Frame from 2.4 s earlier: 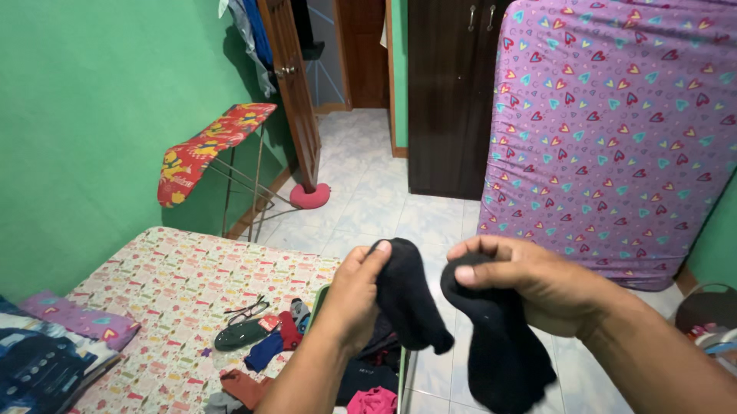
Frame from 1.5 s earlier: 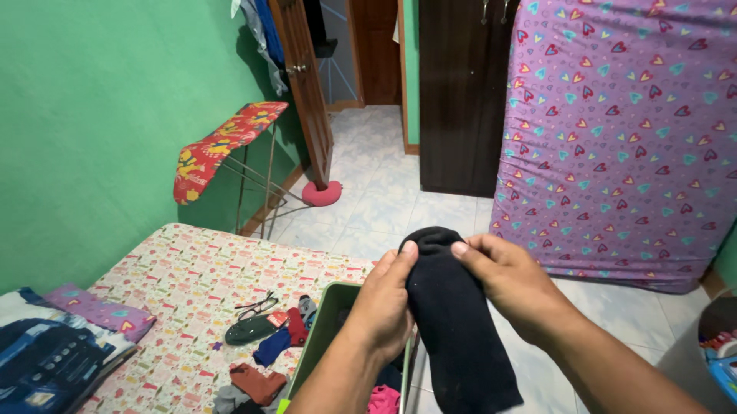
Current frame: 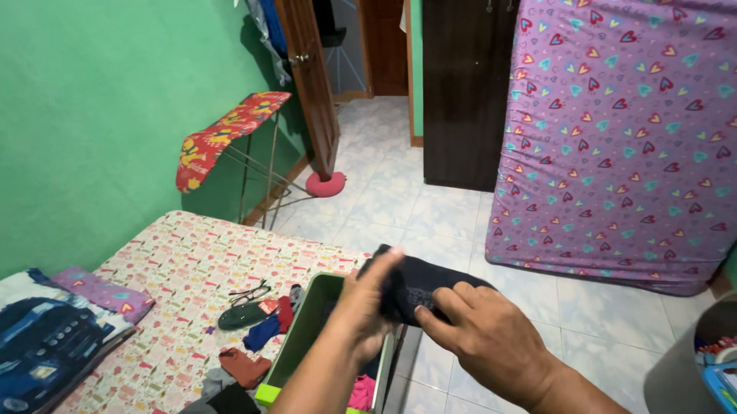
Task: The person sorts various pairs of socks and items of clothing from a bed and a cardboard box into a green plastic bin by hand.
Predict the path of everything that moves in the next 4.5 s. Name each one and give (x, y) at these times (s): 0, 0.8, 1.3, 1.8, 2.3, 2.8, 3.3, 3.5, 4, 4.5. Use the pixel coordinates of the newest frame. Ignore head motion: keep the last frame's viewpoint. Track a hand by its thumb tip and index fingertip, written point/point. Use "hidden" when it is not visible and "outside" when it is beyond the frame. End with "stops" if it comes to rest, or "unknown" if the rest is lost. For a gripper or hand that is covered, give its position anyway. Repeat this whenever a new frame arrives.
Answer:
black sock: (428, 285) (467, 348) (441, 344) (354, 303) (322, 313) (335, 323) (343, 327) (349, 333) (341, 338) (353, 346)
left hand: (397, 255)/(396, 261) (419, 286)/(410, 243) (406, 259)/(424, 271) (354, 323)/(357, 295) (300, 331)/(330, 348) (313, 319)/(305, 304) (325, 336)/(316, 320) (332, 342)/(323, 321) (361, 362)/(361, 348) (358, 382)/(360, 355)
right hand: (448, 330)/(422, 313) (438, 270)/(441, 286) (436, 272)/(433, 293) (377, 262)/(359, 299) (360, 312)/(352, 301) (383, 332)/(386, 327) (384, 335)/(393, 323) (387, 343)/(396, 331) (366, 372)/(360, 346) (359, 379)/(374, 356)

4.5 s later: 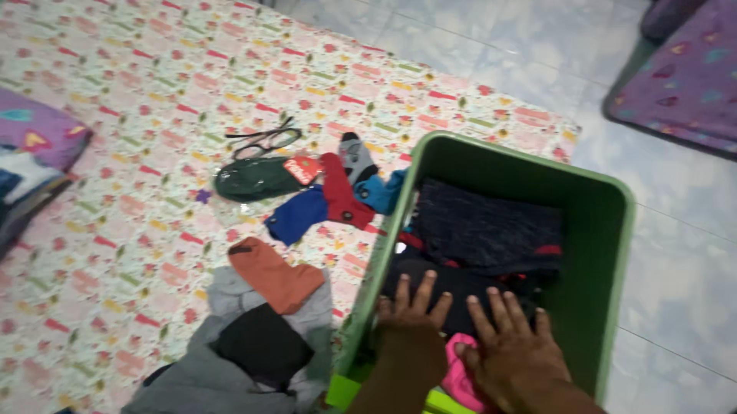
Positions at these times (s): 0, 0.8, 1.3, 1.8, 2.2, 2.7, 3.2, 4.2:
black sock: (451, 292) (471, 326) hidden hidden hidden hidden hidden hidden
royal blue sock: (297, 215) (297, 215) (297, 215) (297, 215) (297, 215) (297, 215) (300, 218) (310, 223)
teal sock: (380, 191) (380, 191) (380, 191) (380, 191) (380, 191) (380, 191) (380, 191) (328, 191)
red sock: (340, 193) (340, 193) (340, 193) (340, 193) (340, 193) (340, 193) (340, 193) (323, 232)
gray cartoon sock with black toe: (357, 158) (357, 158) (357, 158) (357, 158) (357, 158) (357, 158) (357, 158) (346, 209)
left hand: (447, 340)/(447, 292) (266, 309)/(269, 297) (292, 273)/(288, 264) (298, 241)/(287, 243) (281, 251)/(285, 251) (312, 265)/(310, 260) (294, 232)/(285, 233) (305, 216)/(311, 223)
right hand: (461, 349)/(477, 301) (361, 323)/(365, 277) (353, 302)/(357, 249) (347, 295)/(351, 240) (345, 298)/(350, 243) (346, 294)/(348, 240) (345, 298)/(347, 245) (343, 295)/(343, 245)

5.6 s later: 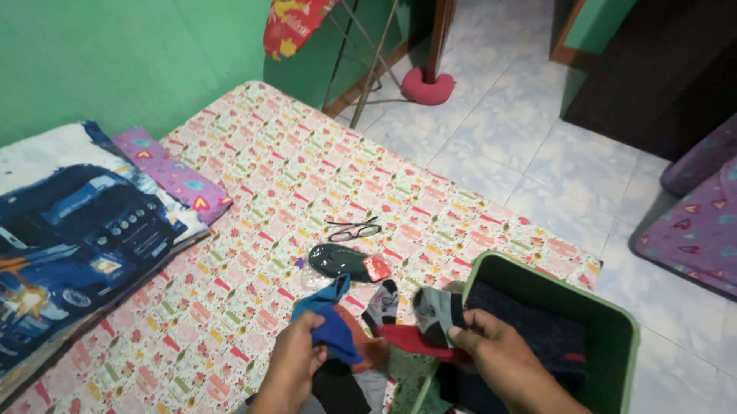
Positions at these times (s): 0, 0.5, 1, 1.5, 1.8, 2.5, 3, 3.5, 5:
royal blue sock: (335, 331) (354, 335) (372, 317) (366, 324) (363, 328) (355, 337) (374, 356) (474, 411) outside
teal sock: (321, 298) (321, 298) (321, 298) (321, 298) (321, 298) (352, 300) (391, 309) (486, 347) hidden
red sock: (417, 340) (408, 349) (408, 349) (408, 343) (408, 343) (398, 351) stops
gray cartoon sock with black toe: (436, 314) (437, 308) (412, 304) (416, 304) (416, 304) (416, 304) (416, 304) (416, 304) hidden
left hand: (317, 314)/(324, 320) (345, 318)/(349, 322) (378, 332)/(375, 323) (391, 334)/(386, 332) (392, 347)/(389, 322) (344, 305)/(340, 306) (372, 315)/(381, 320) (459, 347)/(481, 339) outside
right hand: (450, 328)/(447, 330) (440, 317)/(443, 314) (411, 354)/(412, 315) (410, 350)/(409, 320) (408, 352)/(408, 322) (410, 354)/(412, 322) (410, 354)/(413, 323) (525, 368)/(503, 361) unknown

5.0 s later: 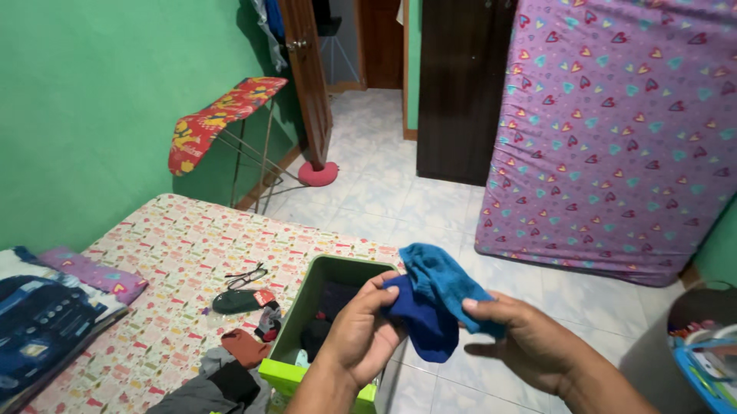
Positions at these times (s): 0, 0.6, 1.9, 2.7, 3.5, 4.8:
royal blue sock: (423, 320) (424, 309) (359, 301) (384, 315) (385, 329) (381, 295)
teal sock: (449, 287) (457, 280) (407, 297) (411, 297) (419, 306) (416, 266)
left hand: (392, 290)/(401, 273) (383, 299)/(380, 288) (338, 279)/(354, 276) (369, 273)/(385, 272) (396, 277)/(411, 289) (384, 244)/(397, 254)
right hand: (466, 297)/(456, 303) (457, 287)/(453, 288) (404, 281)/(413, 290) (406, 268)/(404, 268) (442, 262)/(446, 276) (443, 251)/(443, 255)

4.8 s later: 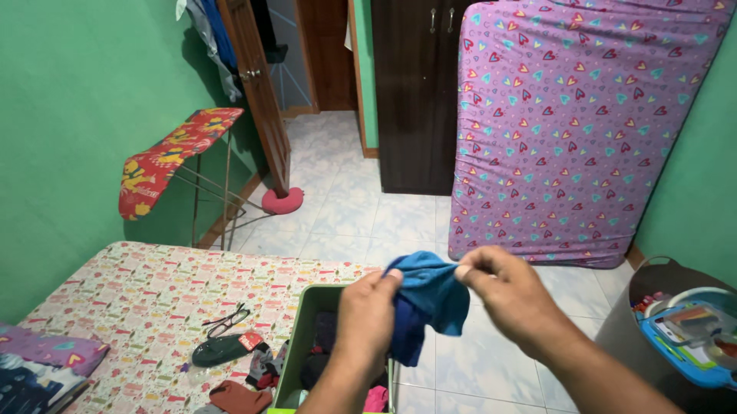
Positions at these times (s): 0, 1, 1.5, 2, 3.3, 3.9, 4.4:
royal blue sock: (404, 328) (425, 310) (430, 314) (438, 317) (463, 311) (538, 276) (610, 287)
teal sock: (435, 291) (451, 303) (455, 316) (464, 317) (489, 317) (514, 300) (562, 316)
left hand: (398, 273)/(413, 281) (415, 264)/(438, 273) (410, 274)/(429, 275) (431, 270)/(433, 283) (486, 273)/(471, 277) (542, 206)/(542, 224) (560, 231)/(561, 251)
right hand: (460, 271)/(459, 275) (441, 264)/(437, 273) (448, 270)/(443, 280) (452, 271)/(448, 283) (495, 254)/(479, 260) (556, 282)/(534, 278) (641, 271)/(618, 283)

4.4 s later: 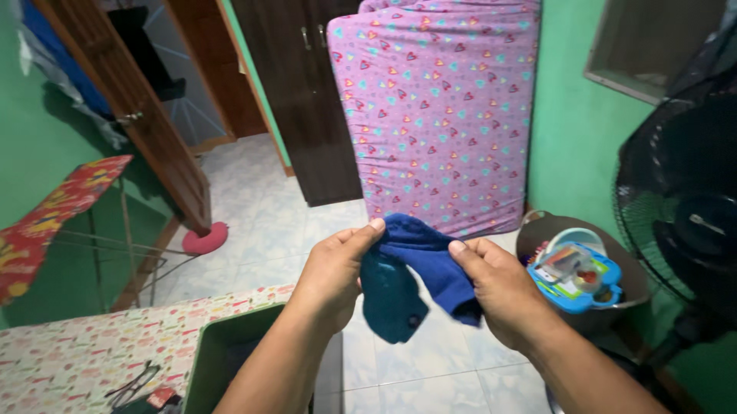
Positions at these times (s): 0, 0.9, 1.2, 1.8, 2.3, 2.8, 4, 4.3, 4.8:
royal blue sock: (432, 262) (406, 252) (346, 305) (378, 317) (429, 326) outside outside outside outside
teal sock: (391, 297) (364, 318) (334, 348) (372, 374) (472, 348) hidden outside outside outside
left hand: (377, 223)/(388, 240) (339, 237)/(365, 260) (359, 265)/(367, 272) (366, 228)/(377, 242) (410, 256)/(423, 257) (575, 360)/(581, 356) outside outside outside
right hand: (457, 243)/(447, 256) (387, 289)/(405, 278) (325, 347)/(354, 341) (378, 347)/(381, 335) (451, 376)/(456, 345) outside outside outside outside

